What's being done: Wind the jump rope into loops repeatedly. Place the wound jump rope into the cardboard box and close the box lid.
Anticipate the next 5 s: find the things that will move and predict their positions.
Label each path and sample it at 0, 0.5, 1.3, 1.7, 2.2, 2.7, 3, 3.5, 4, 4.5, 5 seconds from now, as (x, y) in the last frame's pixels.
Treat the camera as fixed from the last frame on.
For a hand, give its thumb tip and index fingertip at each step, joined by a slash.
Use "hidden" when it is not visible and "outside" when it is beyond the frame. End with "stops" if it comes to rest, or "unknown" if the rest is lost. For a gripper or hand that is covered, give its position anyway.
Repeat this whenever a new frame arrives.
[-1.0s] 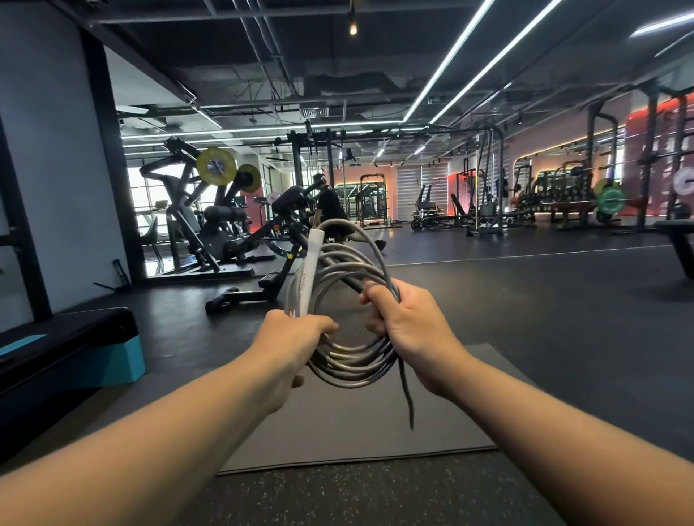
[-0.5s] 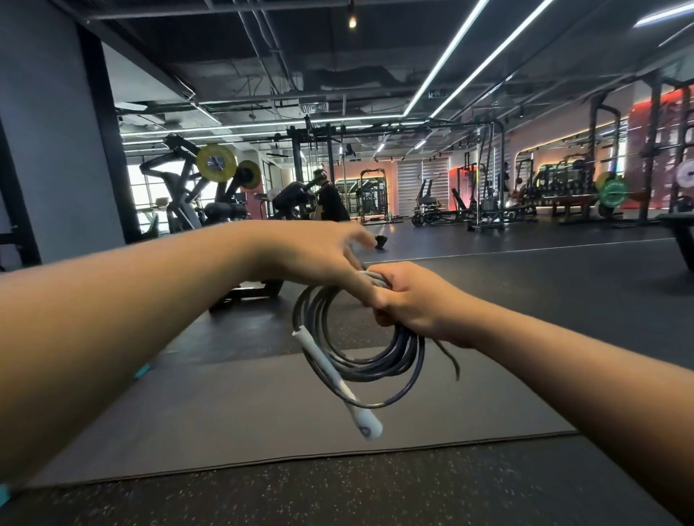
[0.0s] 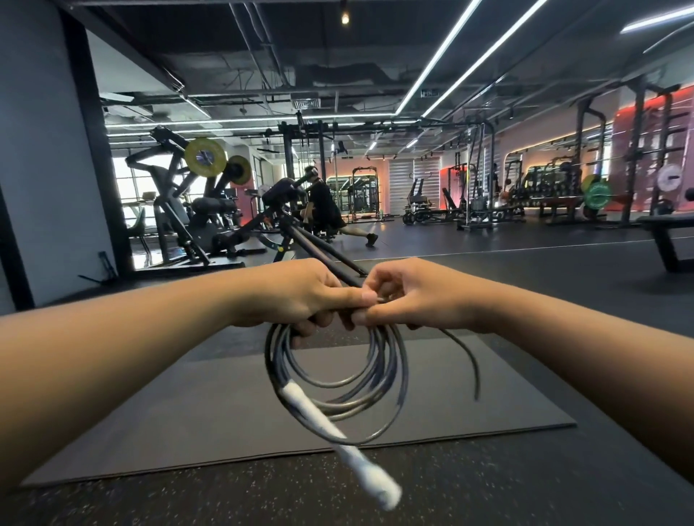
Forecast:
gray jump rope with white handle: (338, 367) (331, 290) (322, 275) (295, 332) (113, 366) hidden hidden hidden hidden hidden hidden
left hand: (374, 293)/(345, 325) (306, 213)/(291, 256) (277, 244)/(290, 276) (270, 318)/(253, 297) (60, 367)/(66, 370) unknown
right hand: (357, 315)/(373, 314) (416, 302)/(404, 326) (328, 279)/(348, 293) (318, 310)/(320, 338) (128, 345)/(128, 350) unknown

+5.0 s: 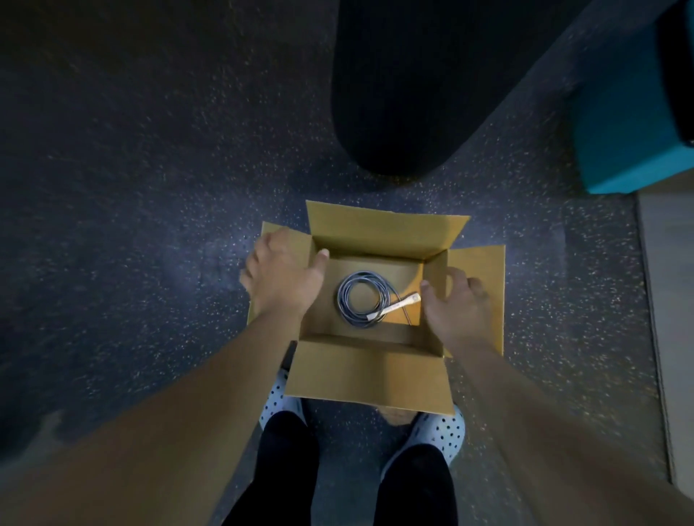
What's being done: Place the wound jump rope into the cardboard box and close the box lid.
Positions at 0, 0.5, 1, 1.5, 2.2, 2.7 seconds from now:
left hand: (318, 250)/(272, 227) (336, 284)/(325, 261) (341, 310)/(348, 274) (390, 334)/(371, 272) (360, 334)/(363, 284) (361, 299)/(370, 273)
right hand: (432, 282)/(461, 269) (409, 308)/(444, 289) (400, 322)/(403, 294) (400, 306)/(408, 273) (392, 275)/(397, 258) (387, 307)/(386, 282)

